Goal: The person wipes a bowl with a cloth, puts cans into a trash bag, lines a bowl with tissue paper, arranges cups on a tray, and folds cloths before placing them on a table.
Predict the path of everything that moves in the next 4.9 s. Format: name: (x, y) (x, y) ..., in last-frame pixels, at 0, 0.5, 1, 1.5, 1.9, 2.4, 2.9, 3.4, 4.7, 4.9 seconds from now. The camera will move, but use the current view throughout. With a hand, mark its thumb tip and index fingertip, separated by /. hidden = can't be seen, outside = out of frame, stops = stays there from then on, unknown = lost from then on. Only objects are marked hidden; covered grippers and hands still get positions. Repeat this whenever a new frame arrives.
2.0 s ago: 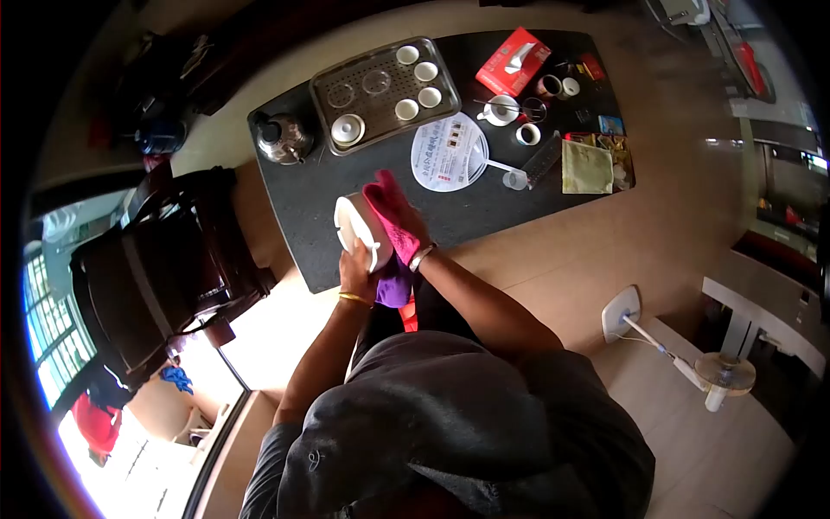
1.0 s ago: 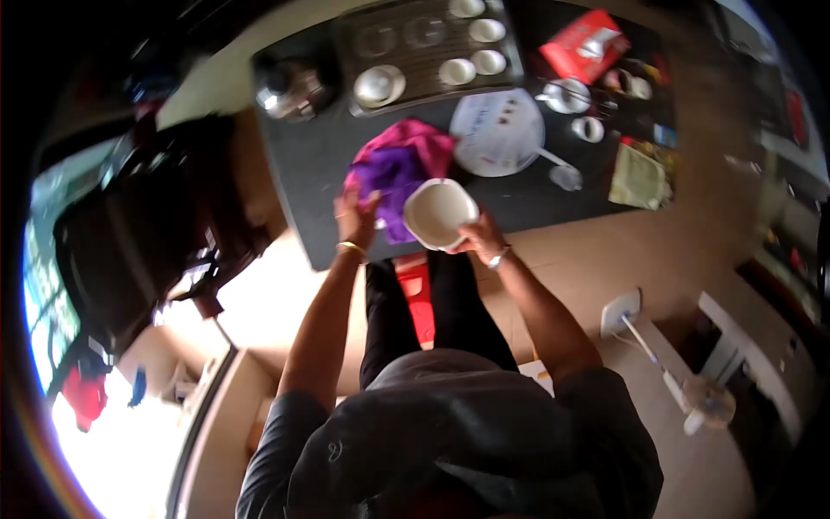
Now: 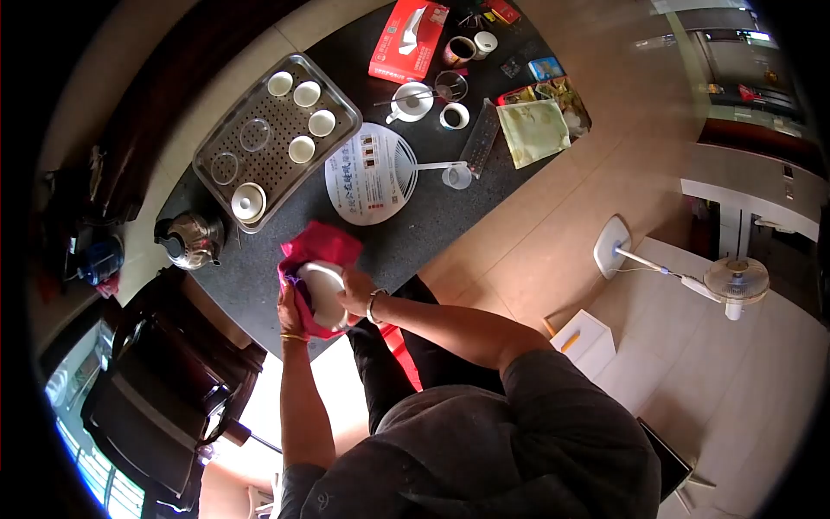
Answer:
white ceramic bowl: (323, 293) (320, 311) (325, 308) (311, 300) (330, 327) (306, 275) (309, 242) (300, 246) stops
pink cloth: (315, 256) (301, 268) (296, 300) (276, 297) (301, 292) (311, 319) (338, 289) (329, 290) stops
purple cloth: (296, 284) (282, 293) (298, 296) (273, 299) (312, 290) (296, 304) (329, 320) (319, 324) stops
left hand: (289, 281)/(299, 276) (270, 302)/(294, 286) (300, 311)/(294, 301) (270, 315)/(267, 288) (303, 314)/(298, 296) (291, 317)/(306, 299) (305, 305)/(303, 293) (299, 313)/(285, 293) (494, 368)/(478, 366) (506, 364)/(491, 363)
right hand: (339, 296)/(340, 276) (337, 295)/(335, 285) (324, 298)/(340, 286) (330, 278)/(340, 285) (314, 300)/(321, 287) (327, 258)/(337, 263) (317, 224)/(328, 221) (318, 234)/(321, 222) (465, 61)/(467, 31) (463, 55)/(467, 27)

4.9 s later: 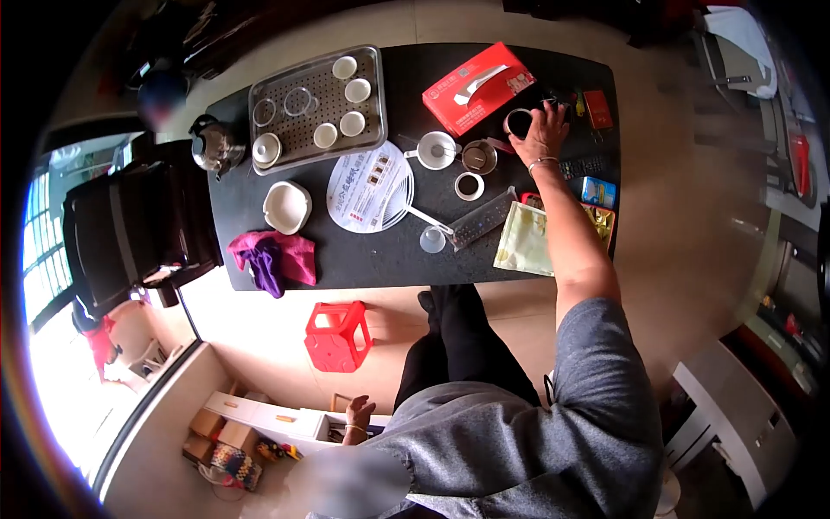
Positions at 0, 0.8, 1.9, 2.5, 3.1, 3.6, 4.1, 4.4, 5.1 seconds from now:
open red can: (520, 123) (359, 375) (452, 412) (699, 288) (665, 221) (603, 178) (591, 178) (595, 177) (610, 197)
left hand: (375, 406)/(367, 396) (401, 426)/(395, 421) (393, 416)/(391, 413) (464, 388)/(459, 381) (598, 322)/(596, 311) (625, 285)/(624, 279) (611, 265)/(609, 261) (598, 238)/(592, 238) (579, 207)/(569, 207)
right hand: (514, 135)/(533, 110) (381, 349)/(353, 340) (452, 380)/(451, 375) (686, 287)/(704, 274) (657, 230)/(663, 210) (598, 184)/(597, 170) (588, 182)/(586, 170) (591, 175)/(592, 166) (609, 188)/(609, 183)

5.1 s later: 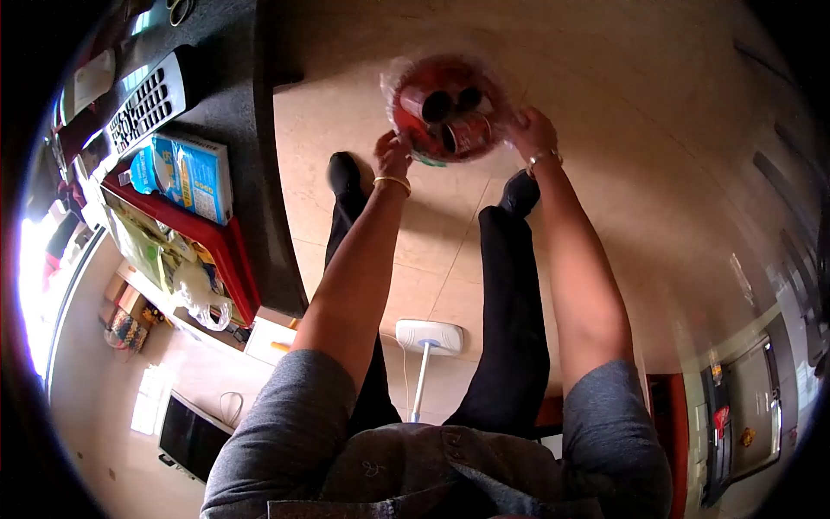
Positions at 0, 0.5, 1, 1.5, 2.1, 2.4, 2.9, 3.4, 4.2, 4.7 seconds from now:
red bin with clear trash bag: (450, 110) (468, 128) (472, 143) (466, 160) (418, 183) (406, 174) (412, 168) (486, 159) (424, 197) (424, 197)
left hand: (409, 135)/(398, 129) (400, 98)/(400, 87) (384, 166)/(383, 162) (379, 174)/(371, 175) (415, 243)/(409, 233) (367, 193)/(359, 189) (371, 203)/(369, 192) (436, 189)/(440, 173) (263, 389)/(236, 346) (250, 389)/(249, 369)
right hand: (505, 119)/(518, 109) (544, 170)/(548, 155) (557, 215)/(559, 201) (583, 233)/(589, 208) (484, 245)/(499, 221) (533, 207)/(536, 195) (447, 138)/(442, 126) (541, 134)/(540, 123) (455, 385)/(516, 343) (239, 284)/(266, 276)

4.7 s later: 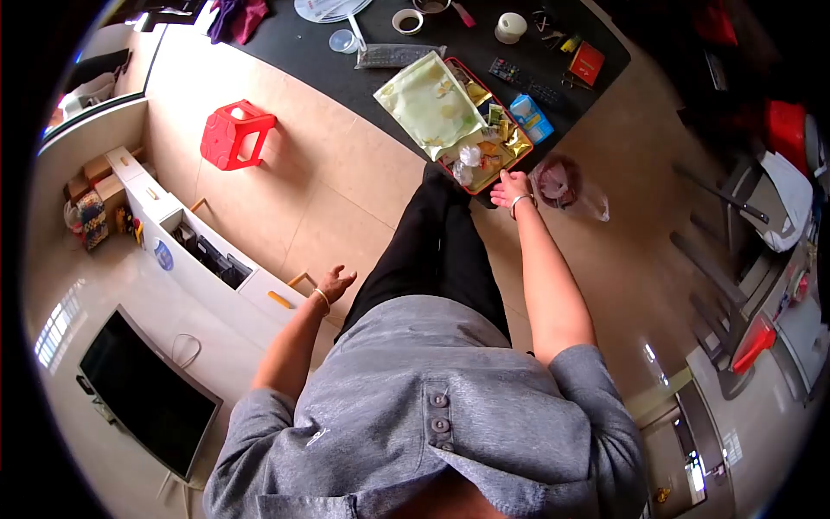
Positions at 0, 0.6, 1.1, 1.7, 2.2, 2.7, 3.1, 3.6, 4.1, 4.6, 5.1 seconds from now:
red tin of tea packets: (453, 121) (453, 121) (454, 123) (440, 103) (432, 95) (429, 82) stops
clear plastic cup: (344, 42) (344, 42) (344, 42) (344, 42) (344, 42) (323, 48) (313, 55) (333, 45) stops
left hand: (357, 274)/(341, 265) (353, 230)/(348, 227) (384, 64)/(392, 49) (398, 50)/(391, 27) (329, 44)/(313, 46) (311, 55)/(312, 56) (307, 59)/(304, 61) (317, 51)/(317, 60) (269, 95)/(242, 88) (232, 12)/outside (224, 20)/(214, 21)
right hand: (500, 169)/(504, 175) (493, 175)/(497, 172) (495, 177)/(500, 173) (482, 165)/(486, 161) (480, 151)/(485, 153) (486, 197)/(490, 199) (440, 190)/(444, 188) (457, 178)/(461, 182) (406, 116)/(409, 97) outside outside

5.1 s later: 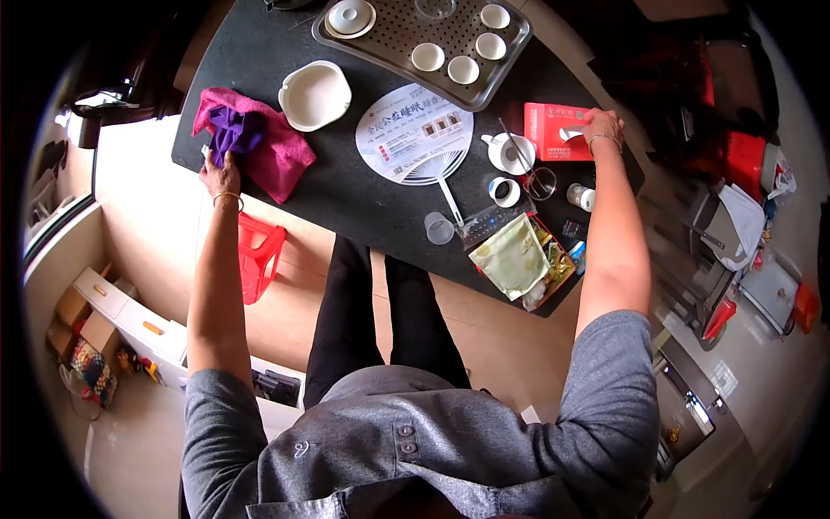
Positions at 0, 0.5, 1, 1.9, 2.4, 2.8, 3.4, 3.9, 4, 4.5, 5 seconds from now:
pink cloth: (272, 153) (277, 137) (286, 150) (259, 139) (235, 131) (218, 128) stops
purple cloth: (233, 132) (225, 149) stops
white tissue sheet: (572, 134) (580, 148) (612, 150) (588, 173) (319, 54) (303, 98) (306, 118) (321, 94) (325, 95) (313, 90) (320, 86)
left hand: (229, 152)/(209, 151) (313, 142)/(303, 123) (335, 184)/(326, 166) (280, 154)/(263, 127) (262, 128)/(273, 127) (275, 127)/(286, 122) (262, 136)/(272, 136) (271, 107)/(271, 97) (278, 110)/(277, 97) (277, 120)/(279, 95) (293, 117)/(299, 93)
right hand: (590, 127)/(594, 118) (595, 138)/(599, 128) (637, 153)/(642, 151) (620, 138)/(621, 122) (290, 122)/(277, 122) (297, 144)/(292, 125) (337, 115)/(339, 120) (360, 110)/(369, 108) (360, 108)/(371, 109) (344, 109)/(342, 88) (314, 107)/(311, 94)

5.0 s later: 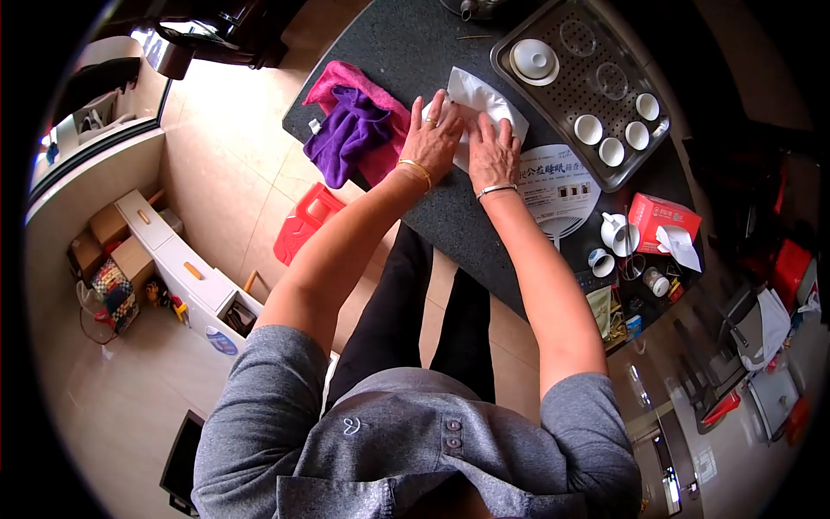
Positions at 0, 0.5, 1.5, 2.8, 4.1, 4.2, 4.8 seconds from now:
clear plastic cup: (577, 38) (577, 38) (577, 38) (577, 38) (594, 42) (598, 52) (523, 117)
left hand: (452, 141)/(463, 118) (460, 145)/(471, 127) (471, 124)/(479, 109) (415, 190)/(391, 158) (408, 189)/(391, 161) stops
right hand: (477, 140)/(475, 124) (511, 140)/(505, 124) (488, 127)/(488, 110) (597, 88)/(632, 62) (580, 50)/(601, 22) (583, 62)/(601, 29) (523, 137)/(515, 93)

